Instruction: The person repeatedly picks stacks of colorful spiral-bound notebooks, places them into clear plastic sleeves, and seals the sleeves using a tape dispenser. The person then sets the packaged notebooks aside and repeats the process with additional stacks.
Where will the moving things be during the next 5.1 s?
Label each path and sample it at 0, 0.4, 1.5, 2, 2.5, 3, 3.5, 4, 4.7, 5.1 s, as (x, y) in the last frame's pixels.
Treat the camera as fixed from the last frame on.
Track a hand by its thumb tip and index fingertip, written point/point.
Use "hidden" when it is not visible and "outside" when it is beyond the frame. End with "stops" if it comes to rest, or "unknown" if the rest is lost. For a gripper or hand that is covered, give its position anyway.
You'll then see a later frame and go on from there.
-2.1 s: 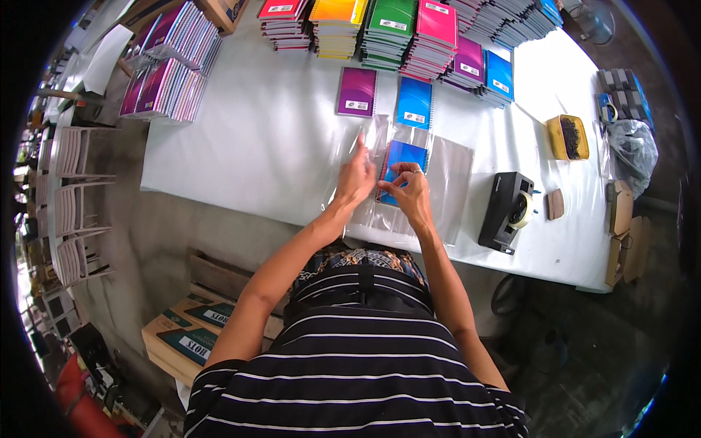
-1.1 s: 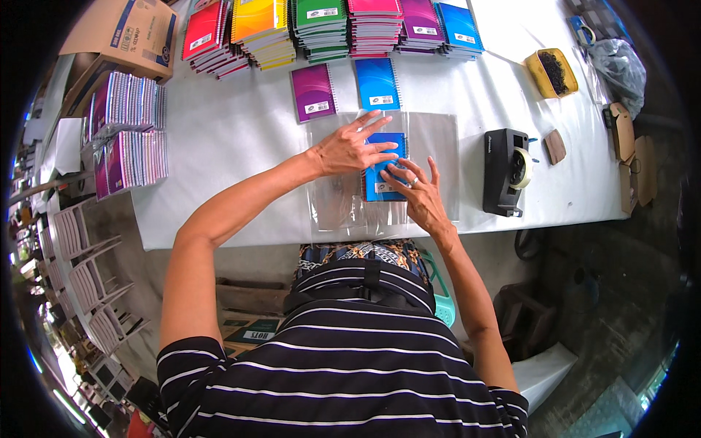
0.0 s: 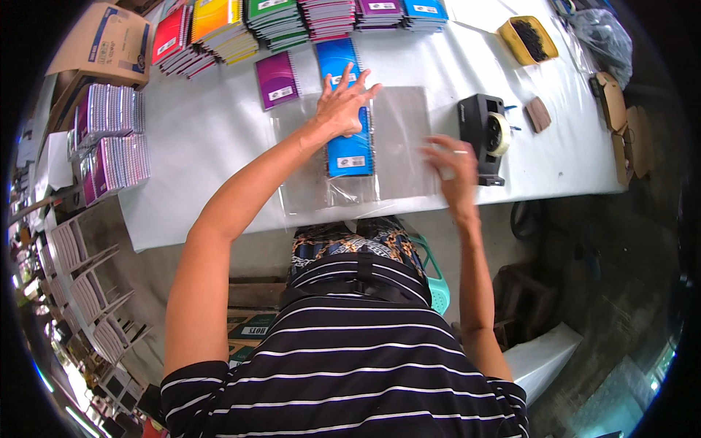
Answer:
left hand: (343, 125)/(381, 85) (342, 122)/(379, 83) (348, 128)/(377, 71) (356, 129)/(382, 75) (345, 137)/(326, 119) (339, 183)/(341, 133) (338, 182)/(301, 130) (332, 170)/(303, 132) (331, 158)/(300, 124) (326, 178)/(305, 139)
right hand: (430, 162)/(424, 149) (501, 173)/(496, 171) (352, 150)/(367, 147) (356, 149)/(379, 133) (355, 139)/(373, 118) (380, 180)/(380, 121) (371, 180)/(381, 120) (365, 165)/(377, 121) (362, 172)/(361, 132) (384, 164)/(386, 124)

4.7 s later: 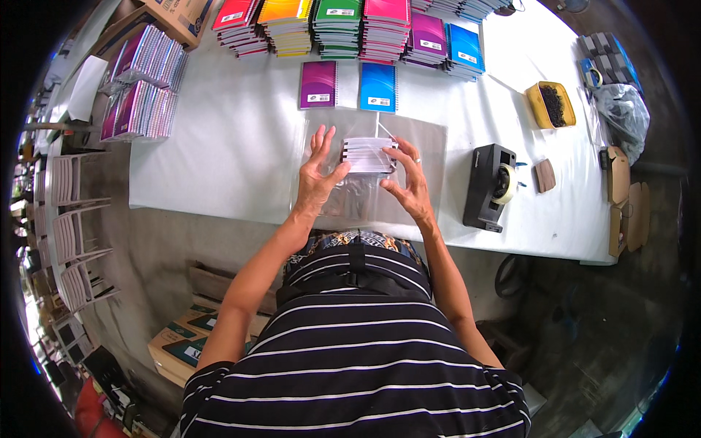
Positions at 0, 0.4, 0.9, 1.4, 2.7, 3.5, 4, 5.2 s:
left hand: (351, 166)/(331, 127) (342, 182)/(333, 141) (348, 176)/(352, 153) (350, 172)/(359, 151) (355, 172)/(351, 142) (348, 175)/(351, 147) (352, 172)/(362, 150) (352, 171)/(356, 148)
right hand: (377, 185)/(384, 149) (398, 182)/(408, 147) (373, 189)/(380, 155) (369, 176)/(378, 153) (358, 172)/(364, 164) (394, 186)/(409, 142) (370, 183)/(377, 155) (376, 161)/(383, 152)

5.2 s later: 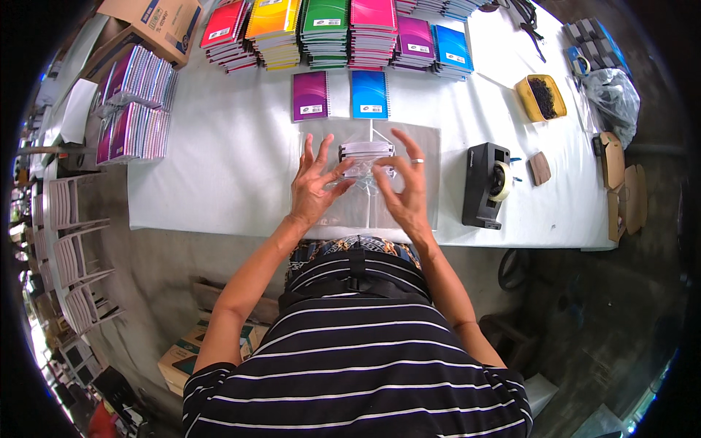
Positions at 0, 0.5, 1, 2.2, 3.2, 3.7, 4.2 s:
left hand: (350, 182)/(352, 159) (350, 173)/(329, 134) (352, 180)/(360, 161) (354, 179)/(360, 158) (355, 160)/(364, 134) (353, 161)/(365, 149) (339, 179)/(368, 156)
right hand: (373, 172)/(379, 162) (400, 172)/(403, 150) (368, 191)/(376, 163) (394, 184)/(399, 161) (370, 161)/(379, 152) (375, 158)/(371, 149) (465, 184)/(461, 172)

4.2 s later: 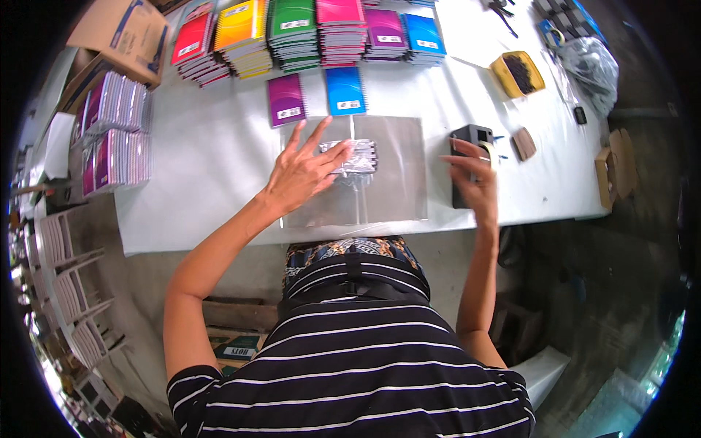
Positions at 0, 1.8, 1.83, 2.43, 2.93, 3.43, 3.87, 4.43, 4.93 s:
stack of spiral notebooks with blue and purple covers: (350, 159) (357, 157) (359, 158) (359, 144) (352, 147) stops
clear plastic wrapping sheet: (350, 160) (357, 158) (358, 159) (359, 144) (352, 147) stops
left hand: (327, 179)/(352, 152) (360, 171)/(371, 128) (361, 173)/(375, 128) (320, 161)/(294, 115) (316, 130)/(320, 108) (316, 167)/(317, 144) (329, 173)/(338, 138) (337, 173)/(347, 143) (337, 177)/(348, 145)
right hand: (452, 169)/(447, 157) (355, 174)/(362, 182) (350, 178)/(356, 187) (360, 161)/(373, 130) (388, 150)/(395, 155) (388, 169)/(389, 142) (358, 181)/(362, 150) (373, 178)/(381, 154) (360, 174)/(359, 154)

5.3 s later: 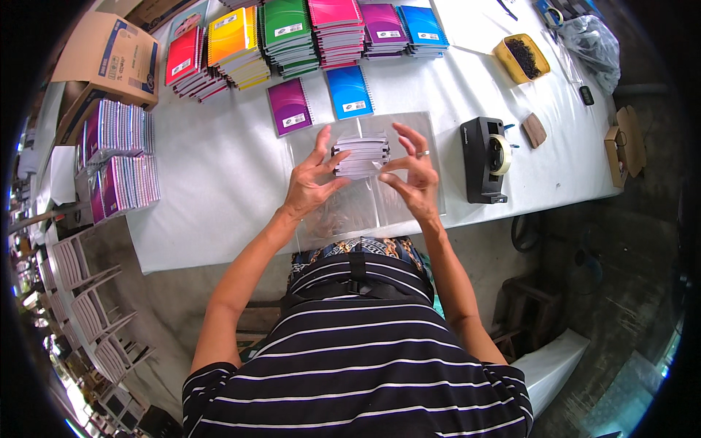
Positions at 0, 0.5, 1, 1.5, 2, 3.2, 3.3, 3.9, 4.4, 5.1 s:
left hand: (347, 185)/(350, 156) (345, 174)/(355, 155) (344, 179)/(354, 155) (349, 174)/(355, 158) (348, 171)/(355, 158) (353, 170)/(358, 158) (351, 170)/(356, 158) (353, 158)/(361, 136) (352, 160)/(357, 153) (349, 171)/(359, 146)
right hand: (378, 181)/(383, 167) (370, 183)/(372, 154) (384, 136)/(375, 110) (371, 181)/(368, 154) (364, 166)/(371, 153) (383, 177)/(389, 157) (375, 178)/(378, 158) (368, 156)/(376, 145) (369, 155)/(371, 147) (374, 155)/(368, 152)

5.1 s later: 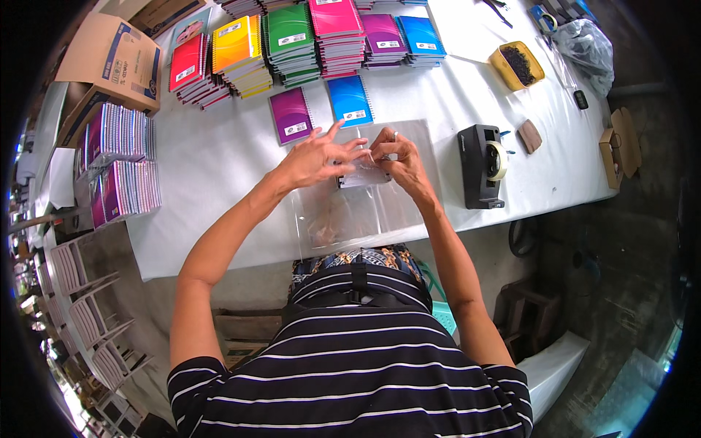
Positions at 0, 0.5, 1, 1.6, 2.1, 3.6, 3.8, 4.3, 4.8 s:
stack of spiral notebooks with blue and purple covers: (363, 170) (358, 168) (360, 167) (363, 166) (367, 165) (255, 175) (131, 194) (92, 201) (92, 207)
clear plastic wrapping sheet: (364, 166) (358, 168) (360, 167) (363, 166) (367, 165) (257, 178) (131, 194) (92, 201) (92, 207)
left hand: (351, 179)/(360, 154) (344, 186)/(363, 155) (340, 182)/(362, 156) (347, 181)/(365, 157) (353, 181)/(369, 158) (192, 206)/(164, 192) (89, 227)/(93, 216) (82, 210)/(83, 197) (70, 242)/(60, 243)
right hand: (375, 163)/(369, 160) (403, 174)/(368, 164) (498, 192)/(492, 192) (474, 204)/(472, 205) (368, 182)/(369, 191) (259, 171)/(275, 140) (124, 190)/(146, 149) (110, 216)/(97, 194) (275, 94)/(255, 88)

